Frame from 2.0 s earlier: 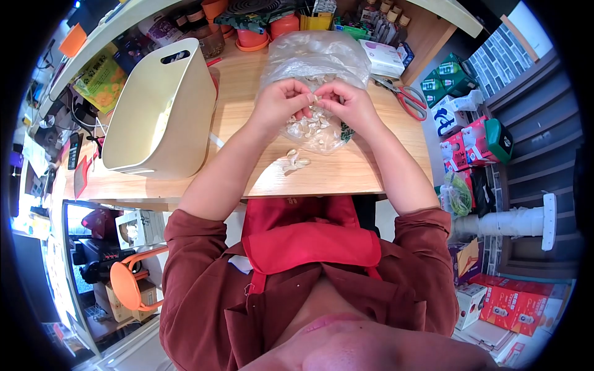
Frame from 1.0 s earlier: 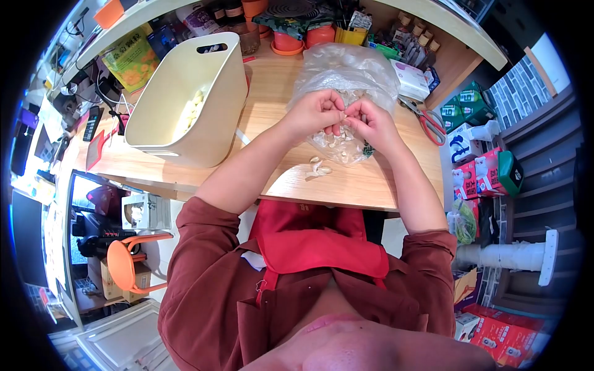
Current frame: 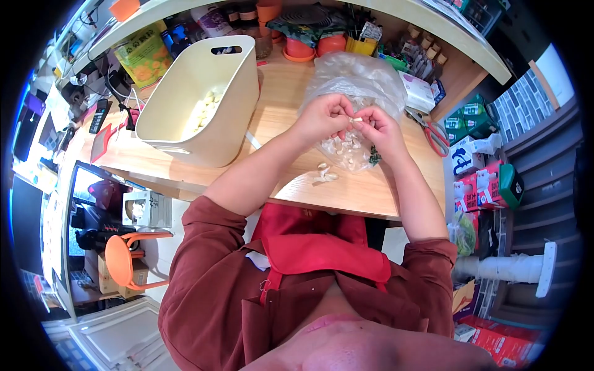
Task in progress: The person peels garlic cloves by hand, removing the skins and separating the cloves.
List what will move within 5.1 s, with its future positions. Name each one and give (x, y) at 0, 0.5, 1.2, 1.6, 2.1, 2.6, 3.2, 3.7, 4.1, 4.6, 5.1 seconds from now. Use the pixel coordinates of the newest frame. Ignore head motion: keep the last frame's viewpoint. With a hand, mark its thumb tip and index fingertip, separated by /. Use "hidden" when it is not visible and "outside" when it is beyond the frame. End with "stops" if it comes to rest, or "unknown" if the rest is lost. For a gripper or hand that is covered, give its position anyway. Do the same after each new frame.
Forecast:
small garlic clove: (357, 120) (358, 115) (359, 113) (358, 113) (358, 115) (357, 117) (358, 117) (357, 116) (358, 117) (369, 108) (372, 134)
left hand: (346, 120)/(352, 116) (347, 115)/(348, 111) (354, 118)/(353, 115) (350, 118)/(349, 112) (351, 118)/(351, 112) (352, 118)/(352, 115) (353, 120)/(354, 118) (352, 117)/(353, 116) (354, 120)/(353, 118) (344, 111)/(345, 110) (331, 133)/(341, 118)
right hand: (354, 124)/(355, 117) (361, 116)/(357, 112) (363, 116)/(357, 111) (363, 117)/(358, 110) (361, 118)/(360, 111) (359, 121)/(359, 116) (361, 119)/(360, 114) (361, 117)/(361, 113) (361, 118)/(361, 115) (379, 106)/(372, 104) (369, 121)/(363, 113)

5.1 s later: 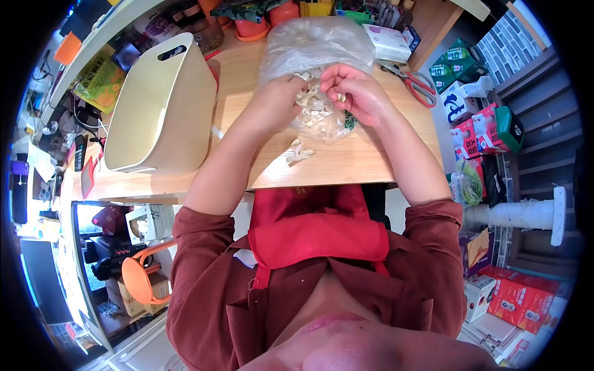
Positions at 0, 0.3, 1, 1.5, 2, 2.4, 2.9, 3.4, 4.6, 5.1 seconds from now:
partial garlic bulb: (303, 96) (306, 85) (319, 85) (316, 88) (314, 90) (315, 93) (317, 101) (315, 92) (318, 96) (327, 73)
left hand: (297, 106)/(304, 88) (302, 92)/(306, 73) (313, 81)/(317, 80) (312, 76)/(312, 79) (311, 77)/(307, 83) (311, 82)/(311, 86) (314, 83)/(309, 87) (312, 79)/(307, 83) (309, 77)/(310, 80) (311, 82)/(306, 77)
right hand: (334, 84)/(325, 77) (333, 74)/(328, 74) (310, 96)/(320, 82) (307, 91)/(313, 98) (317, 88)/(315, 104) (318, 90)/(314, 105) (321, 91)/(312, 104) (316, 86)/(309, 100) (323, 85)/(314, 101) (334, 69)/(326, 79)

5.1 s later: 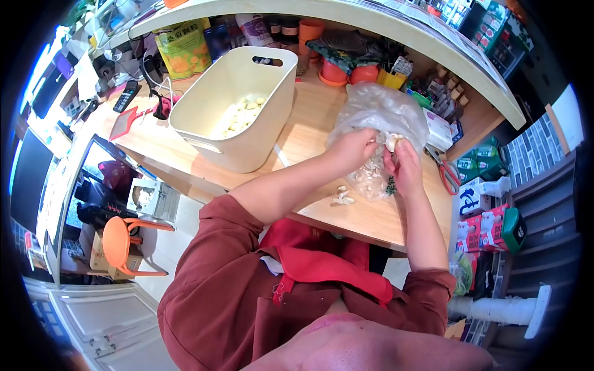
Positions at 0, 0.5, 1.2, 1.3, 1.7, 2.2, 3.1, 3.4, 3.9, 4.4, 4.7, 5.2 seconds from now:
partial garlic bulb: (392, 142) (383, 139) (382, 141) (382, 141) (383, 142) (383, 143) (377, 147) (376, 148) (366, 131) (374, 138) (380, 143) (383, 148)
unpeeled white garlic clove: hidden hidden hidden hidden hidden hidden hidden hidden (384, 151) (357, 184) stops
left hand: (375, 144)/(372, 138) (371, 139)/(382, 129) (378, 147)/(383, 132) (378, 147)/(382, 133) (376, 147)/(380, 134) (377, 149)/(379, 136) (374, 153)/(375, 141) (373, 152)/(374, 140) (366, 134)/(369, 125) (375, 140)/(377, 132) (377, 141)/(378, 132) (382, 146)/(381, 146)
right hand: (399, 141)/(389, 147) (388, 146)/(382, 152) (387, 147)/(383, 139) (387, 147)/(383, 139) (380, 150)/(382, 137) (382, 150)/(381, 140) (375, 152)/(377, 147) (374, 154)/(375, 149) (384, 152)/(380, 147) (367, 176)/(369, 164) (382, 152)/(382, 140) (382, 156)/(385, 142)

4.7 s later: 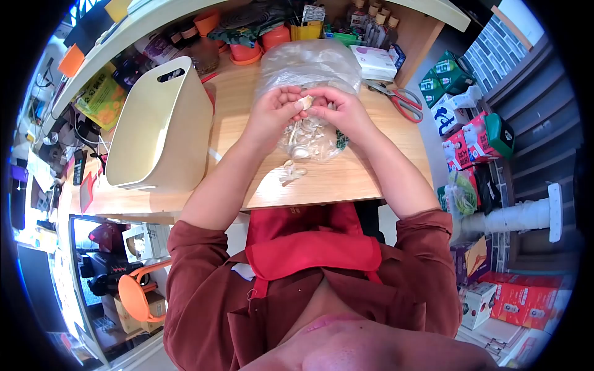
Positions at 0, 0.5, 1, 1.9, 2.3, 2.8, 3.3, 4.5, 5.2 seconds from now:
partial garlic bulb: (304, 102) (308, 106) (308, 112) (309, 103) (316, 97) (306, 109) stops
left hand: (299, 102)/(299, 91) (306, 106)/(306, 105) (304, 112)/(305, 109) (303, 109)/(305, 110) (299, 110)/(298, 112) (303, 110)/(305, 106) stops
right hand: (310, 111)/(306, 99) (312, 115)/(309, 99) (313, 117)/(309, 105) (312, 103)/(307, 102) (319, 97)/(312, 92) (308, 115)/(311, 105) stops

